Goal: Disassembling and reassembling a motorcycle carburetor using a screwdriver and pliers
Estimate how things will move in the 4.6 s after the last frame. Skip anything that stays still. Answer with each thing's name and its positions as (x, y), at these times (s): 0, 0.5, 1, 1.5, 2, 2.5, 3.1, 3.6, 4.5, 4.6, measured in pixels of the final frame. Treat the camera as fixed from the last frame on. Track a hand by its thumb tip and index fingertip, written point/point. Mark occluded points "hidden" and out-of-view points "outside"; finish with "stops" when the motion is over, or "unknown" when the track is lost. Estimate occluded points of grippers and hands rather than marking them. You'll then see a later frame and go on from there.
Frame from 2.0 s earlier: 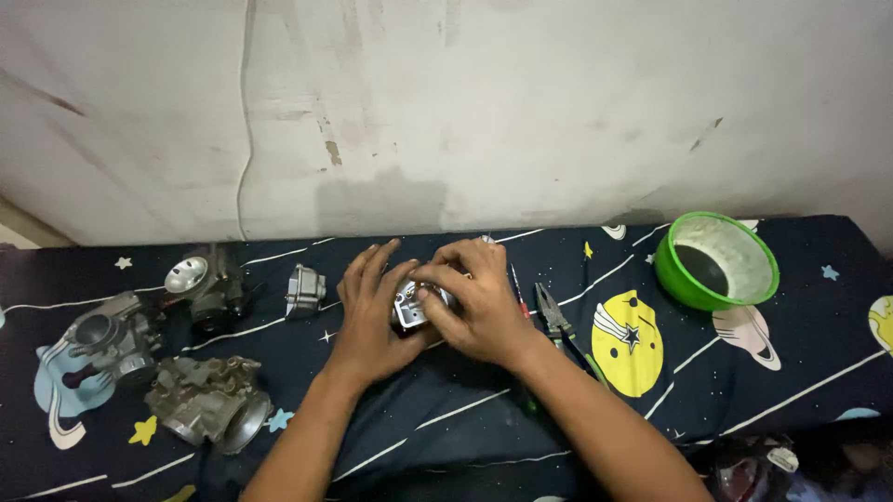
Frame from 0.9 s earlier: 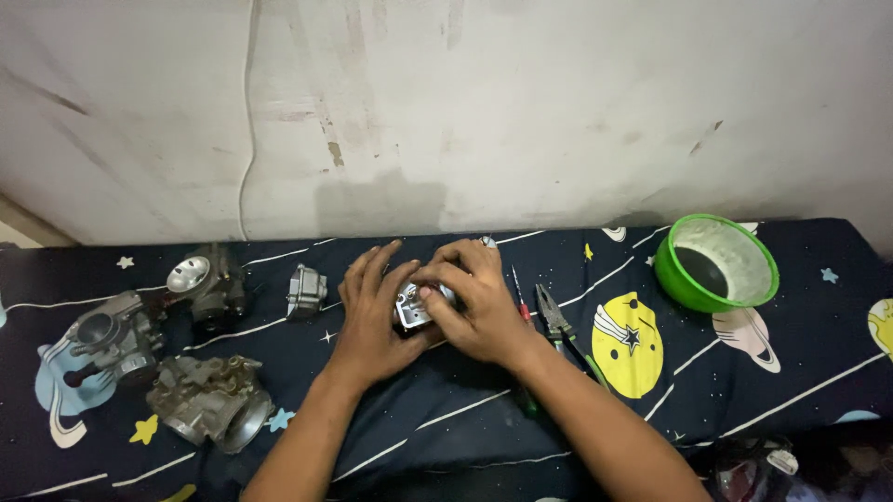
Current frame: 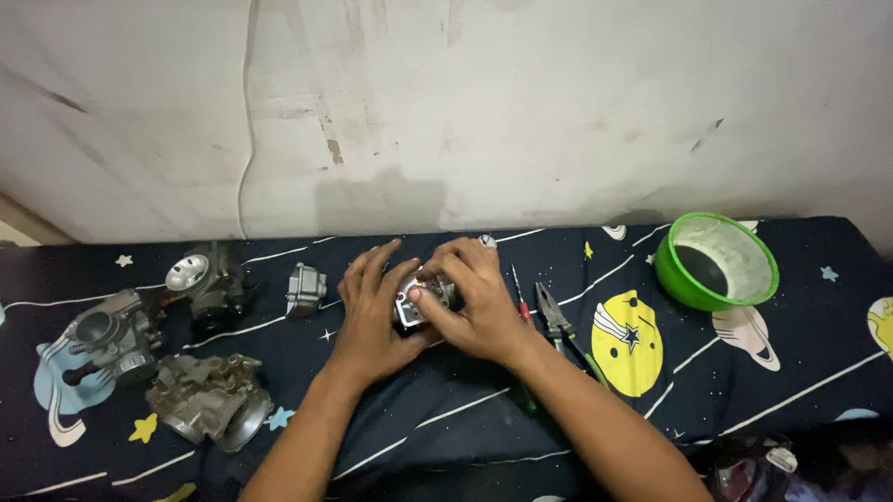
green-handled pliers: (561, 330) (561, 330) (561, 330) (561, 330) (561, 330) (561, 330) (561, 330) (561, 330) (578, 338) (575, 330)
left hand: (432, 332)/(418, 262) (432, 331)/(418, 263) (436, 332)/(419, 264) (436, 334)/(419, 266) (434, 331)/(418, 266) (446, 327)/(426, 263) (529, 397)/(524, 354) (548, 409)/(533, 357) (536, 415)/(516, 347) (531, 410)/(513, 345)
right hand: (410, 291)/(421, 280) (420, 286)/(415, 282) (416, 289)/(417, 281) (415, 288)/(420, 284) (414, 287)/(424, 285) (432, 300)/(433, 281) (539, 353)/(551, 332) (559, 372)/(569, 351) (571, 352)/(589, 345) (568, 343)/(590, 339)

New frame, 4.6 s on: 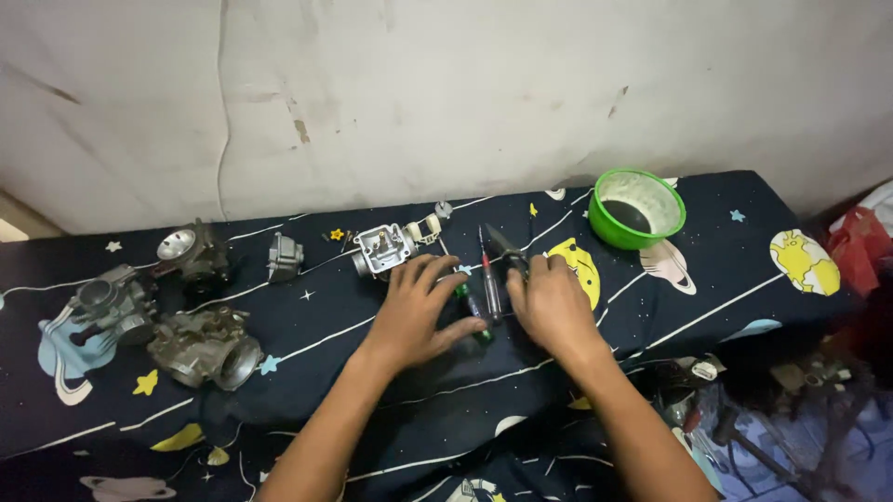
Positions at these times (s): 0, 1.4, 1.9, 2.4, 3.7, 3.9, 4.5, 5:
green-handled pliers: (516, 261) (424, 226) (415, 225) (415, 221) (420, 234) (422, 234) (419, 240) (411, 239)
left hand: (483, 327)/(466, 278) (412, 279)/(376, 222) (409, 270)/(379, 222) (406, 271)/(378, 222) (405, 268)/(380, 226) (406, 268)/(381, 226) (405, 265)/(377, 225) (403, 266)/(371, 224)
right hand: (515, 278)/(535, 275) (458, 255)/(449, 229) (457, 247)/(441, 227) (458, 238)/(442, 223) (452, 253)/(454, 235) (459, 255)/(452, 236) (460, 263)/(452, 238) (448, 267)/(443, 241)

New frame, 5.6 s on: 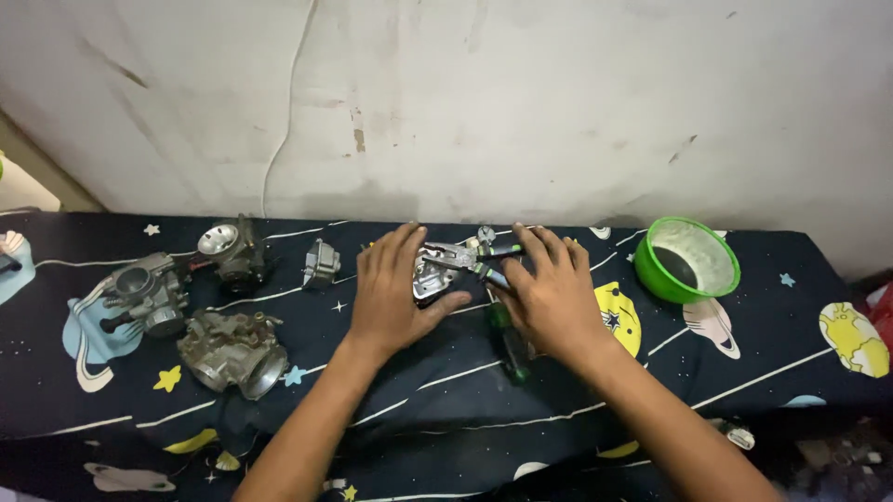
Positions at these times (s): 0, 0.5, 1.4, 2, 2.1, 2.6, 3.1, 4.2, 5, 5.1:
green-handled pliers: (476, 261) (557, 277) (588, 297) (586, 300) (585, 300) (564, 300) stops
left hand: (466, 301)/(425, 234) (516, 302)/(498, 247) (545, 327)/(532, 287) (548, 325)/(534, 293) (549, 326)/(533, 294) (548, 328)/(532, 293) (525, 325)/(514, 295) (435, 286)/(408, 259) (440, 305)/(407, 249) (440, 304)/(407, 248)
right hand: (497, 290)/(507, 266) (543, 305)/(561, 292) (562, 334)/(574, 328) (560, 335)/(572, 326) (558, 338)/(573, 329) (552, 338)/(571, 324) (521, 325)/(526, 307) (461, 300)/(463, 270) (456, 291)/(451, 252) (461, 288)/(457, 252)

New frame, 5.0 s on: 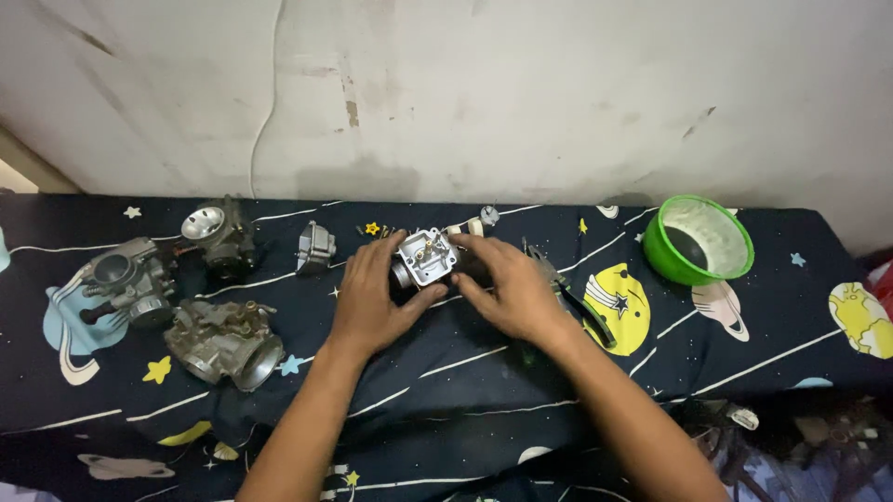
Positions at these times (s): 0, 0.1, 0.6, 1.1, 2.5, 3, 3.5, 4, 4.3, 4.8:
open silver carburetor body: (426, 258) (426, 260) (424, 259) (428, 260) (424, 260) (385, 244) (391, 254) stops
small red screwdriver with clear handle: (526, 248) (526, 248) (526, 259) (526, 268) (512, 249) (467, 242) (480, 252) (481, 255) stops
left hand: (440, 293)/(404, 234) (440, 291)/(404, 232) (447, 297)/(401, 230) (460, 301)/(419, 231) (447, 285)/(410, 229) (386, 276)/(372, 218) (386, 289)/(390, 229) (386, 287)/(393, 229) (388, 287)/(395, 229) (396, 293)/(399, 233)
right hand: (457, 278)/(451, 237) (463, 276)/(458, 237) (501, 275)/(507, 253) (518, 281)/(529, 253) (510, 264)/(513, 246) (475, 254)/(465, 235) (484, 263)/(479, 249) (486, 266)/(479, 252) stops

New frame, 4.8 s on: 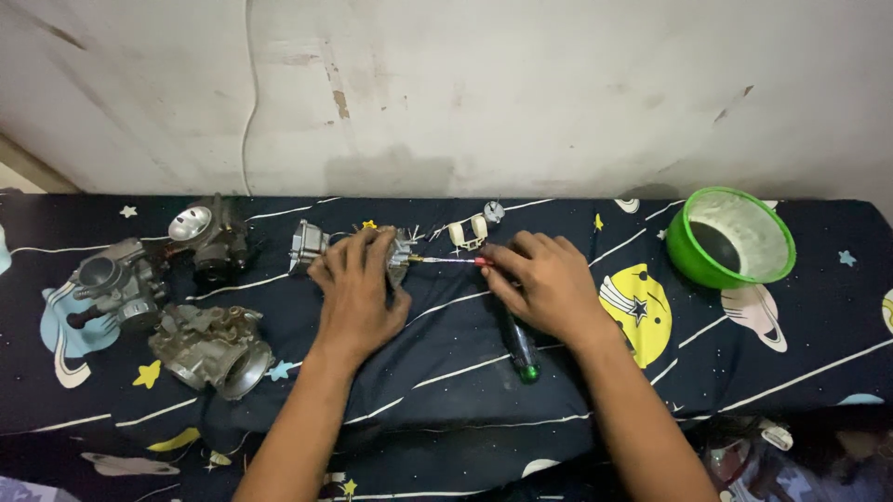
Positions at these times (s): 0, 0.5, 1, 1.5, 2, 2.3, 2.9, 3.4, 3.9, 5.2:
small red screwdriver with clear handle: (480, 262) (479, 265) (480, 265) (479, 264) (479, 264) (479, 264) (479, 267) (484, 263) (490, 264) (525, 275)
left hand: (393, 295)/(393, 232) (398, 294)/(396, 237) (399, 295)/(394, 237) (399, 295)/(396, 238) (399, 296)/(396, 239) (397, 295)/(396, 238) (399, 296)/(396, 239) (394, 291)/(391, 238) (415, 282)/(379, 237) (433, 292)/(384, 240)
right hand: (485, 271)/(483, 257) (483, 275)/(486, 262) (484, 270)/(485, 258) (480, 268)/(488, 261) (481, 267)/(489, 262) (481, 270)/(483, 258) (482, 275)/(489, 269) (486, 273)/(490, 258) (489, 276)/(487, 261) (517, 284)/(523, 278)

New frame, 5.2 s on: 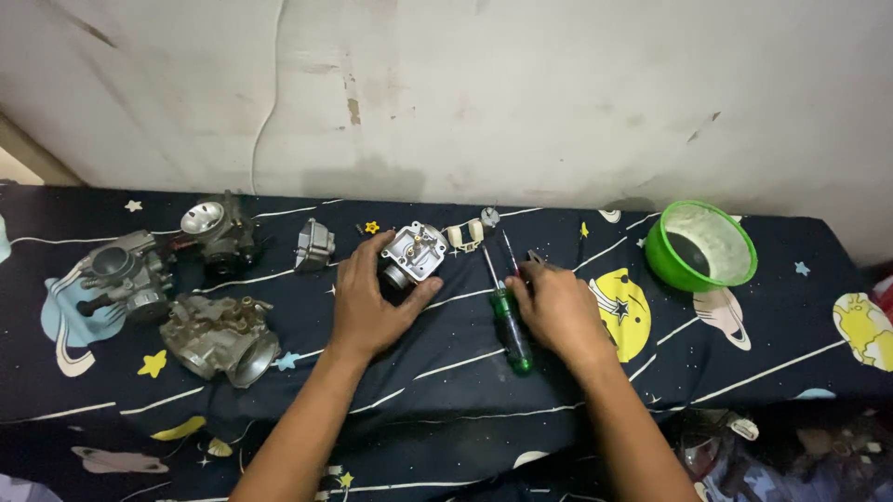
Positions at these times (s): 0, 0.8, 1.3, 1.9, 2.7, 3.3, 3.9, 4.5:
open silver carburetor body: (413, 255) (409, 254) (411, 253) (412, 253) (411, 253) (396, 250) stops
small red screwdriver with clear handle: (519, 275) (505, 267) (505, 267) (512, 280) (482, 251) (460, 265) (469, 265) (468, 262)
left hand: (436, 286)/(391, 238) (415, 270)/(380, 237) (419, 252)/(401, 209) (429, 305)/(413, 224) (431, 291)/(414, 225) (411, 287)/(397, 218) (401, 291)/(398, 224) (397, 287)/(398, 220)
right hand: (512, 283)/(517, 277) (496, 273)/(496, 264) (468, 245)/(466, 237) (514, 292)/(525, 264) (495, 271)/(485, 237) (467, 278)/(461, 257) (477, 277)/(466, 259) (484, 274)/(468, 259)

